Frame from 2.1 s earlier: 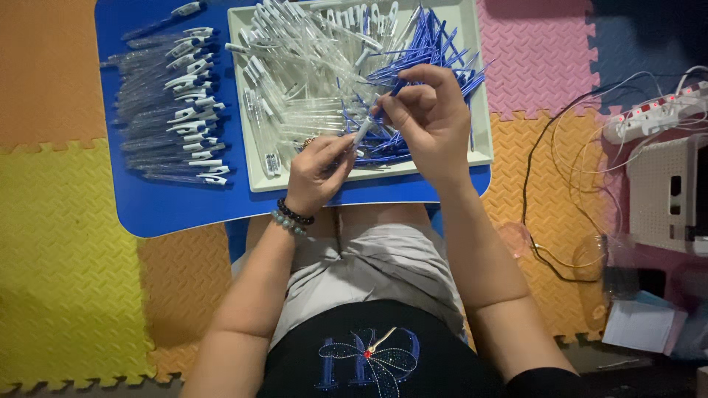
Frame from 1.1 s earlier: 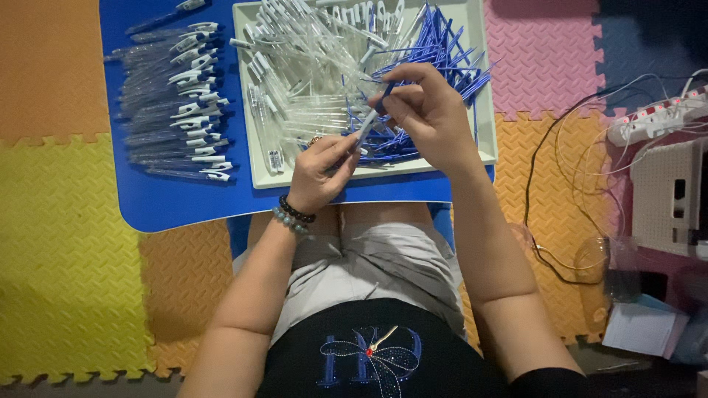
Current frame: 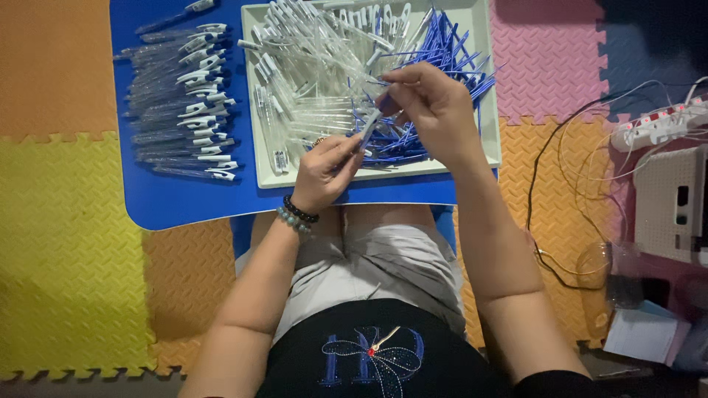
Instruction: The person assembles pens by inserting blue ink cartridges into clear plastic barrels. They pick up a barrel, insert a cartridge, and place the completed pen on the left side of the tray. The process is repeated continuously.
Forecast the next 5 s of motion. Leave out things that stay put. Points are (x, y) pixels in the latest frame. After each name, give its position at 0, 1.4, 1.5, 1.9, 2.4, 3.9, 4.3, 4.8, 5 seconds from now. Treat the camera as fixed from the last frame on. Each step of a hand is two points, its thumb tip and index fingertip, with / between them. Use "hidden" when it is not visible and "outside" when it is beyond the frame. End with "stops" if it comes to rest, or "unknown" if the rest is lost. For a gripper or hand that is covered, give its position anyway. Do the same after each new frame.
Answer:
blue ink cartridge: (385, 98) (389, 99) (389, 100) (390, 101) (389, 103) (388, 106) (385, 106) (380, 114) hidden
right hand: (394, 88)/(385, 81) (400, 92)/(389, 86) (400, 92)/(389, 86) (399, 92)/(393, 87) (399, 93)/(393, 87) (396, 92)/(403, 90) (390, 98)/(401, 95) (383, 105)/(397, 103) (383, 108)/(388, 104)

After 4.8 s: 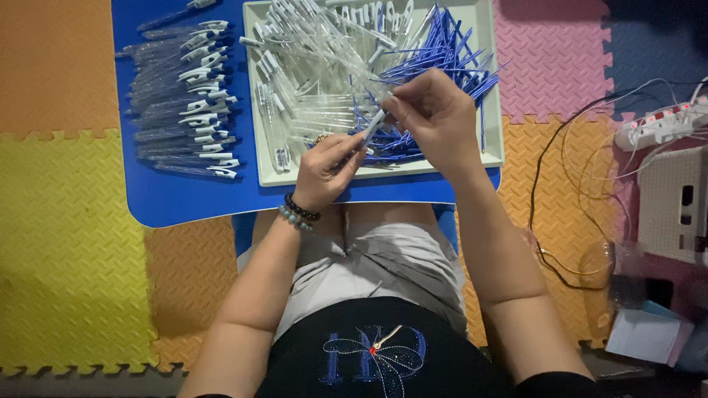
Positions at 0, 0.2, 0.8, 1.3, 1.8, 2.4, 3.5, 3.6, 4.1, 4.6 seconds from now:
clear pen barrel with white clip: (368, 132) (368, 130) (369, 128) (370, 130) (370, 132) (167, 99) (180, 91) (180, 91) (180, 91) hidden
clear pen barrel with white clip: (277, 139) (277, 139) (277, 139) (277, 139) (277, 139) (277, 139) (277, 139) (277, 139) (279, 129) (335, 118)
left hand: (363, 154)/(365, 134) (362, 150)/(367, 132) (363, 150)/(367, 131) (362, 150)/(369, 131) (362, 151)/(368, 133) (156, 121)/(165, 101) (284, 135)/(258, 108) (284, 136)/(262, 115) (275, 134)/(262, 122) (311, 118)/(306, 113)
right hand: (385, 103)/(399, 101) (385, 106)/(391, 102) (388, 111)/(389, 109) (393, 109)/(394, 104) (396, 108)/(397, 104) (455, 102)/(452, 97) (400, 116)/(404, 112) (407, 112)/(407, 109) (418, 111)/(417, 109) (395, 131)/(395, 130)

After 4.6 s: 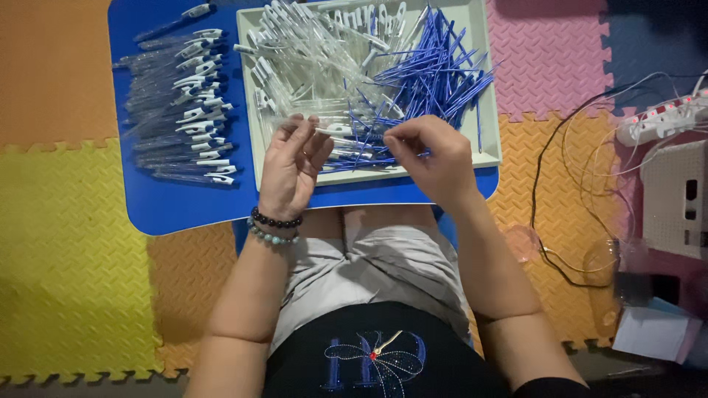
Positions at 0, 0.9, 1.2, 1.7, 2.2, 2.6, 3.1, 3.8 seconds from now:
clear pen barrel with white clip: (321, 129) (345, 139) (379, 144) (338, 121) (329, 118) (340, 124) (360, 130) (365, 138)
blue ink cartridge: hidden hidden hidden hidden hidden hidden (410, 71) (412, 87)
left hand: (305, 125)/(301, 120) (329, 140)/(328, 136) (359, 162)/(360, 143) (345, 147)/(345, 128) (342, 146)/(337, 128) (349, 151)/(345, 130) (350, 158)/(356, 137) (355, 158)/(360, 141)
right hand: (389, 136)/(388, 135) (384, 137)/(384, 135) (412, 118)/(412, 114) (436, 86)/(436, 86) (384, 92)/(398, 96) (383, 106)/(399, 106) (464, 36)/(463, 43) (448, 52)/(453, 51)

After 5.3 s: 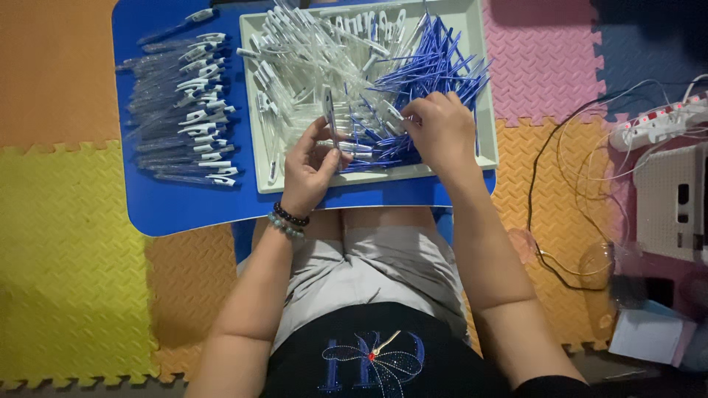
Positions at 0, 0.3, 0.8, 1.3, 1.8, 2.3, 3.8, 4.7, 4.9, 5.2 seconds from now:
clear pen barrel with white clip: (332, 123) (330, 124) (325, 127) (326, 124) (342, 131) (351, 132) (355, 136) stops
blue ink cartridge: hidden hidden hidden hidden (396, 109) (379, 87) (376, 94) stops
left hand: (336, 151)/(326, 116) (336, 152)/(327, 117) (333, 148)/(330, 125) (335, 148)/(331, 128) (343, 155)/(342, 133) (349, 158)/(350, 138) stops
right hand: (409, 126)/(407, 116) (416, 120)/(418, 114) (402, 130)/(399, 124) (377, 128)/(384, 131) (403, 91)/(394, 92) (385, 84)/(391, 65) (369, 97)/(384, 85) (370, 96)/(385, 89) (368, 98)/(391, 96) (369, 98)/(386, 85)

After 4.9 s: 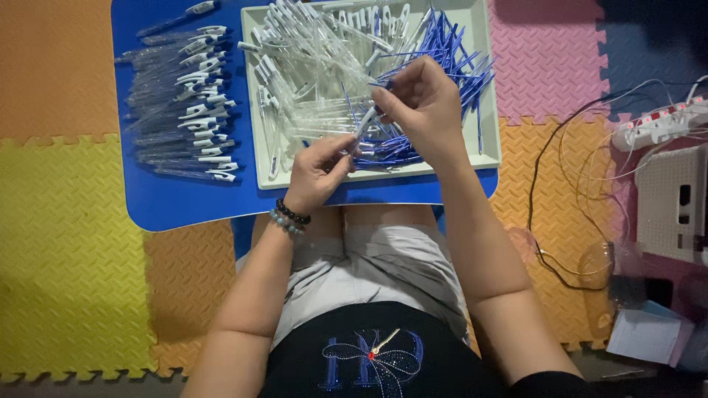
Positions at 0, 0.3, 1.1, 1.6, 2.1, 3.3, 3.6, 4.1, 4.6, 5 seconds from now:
blue ink cartridge: (383, 90) (383, 90) (381, 92) (380, 92) (358, 113) (371, 94) (369, 95) hidden hidden hidden
right hand: (372, 93)/(396, 91) (373, 92)/(391, 80) (377, 92)/(388, 82) (381, 95)/(383, 80) (361, 104)/(356, 94) (372, 98)/(372, 84) (376, 97)/(368, 88) (374, 95)/(366, 92) stops

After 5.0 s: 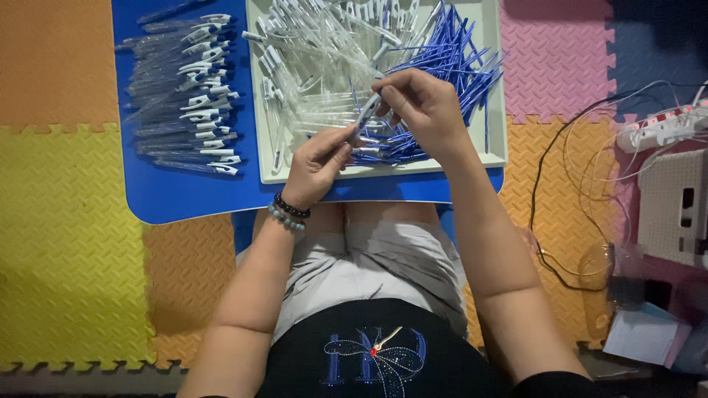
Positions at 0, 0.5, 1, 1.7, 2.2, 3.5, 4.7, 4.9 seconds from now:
clear pen barrel with white clip: (361, 119) (365, 121) (373, 131) (173, 98) (165, 89) stops
clear pen barrel with white clip: hidden (272, 111) (272, 111) (272, 111) (272, 111) (289, 130) (356, 131) (364, 129)
left hand: (350, 149)/(356, 127) (350, 148)/(357, 128) (359, 148)/(362, 129) (161, 113)/(167, 100) (201, 100)/(198, 81) (302, 133)/(288, 109) (359, 136)/(360, 109) (366, 133)/(370, 110)
right hand: (382, 90)/(376, 90) (387, 90)/(382, 93) (401, 106)/(396, 103) (432, 105)/(426, 102) (406, 125)/(409, 123) (398, 117)/(399, 113) (400, 91)/(409, 81) (387, 98)/(397, 88)

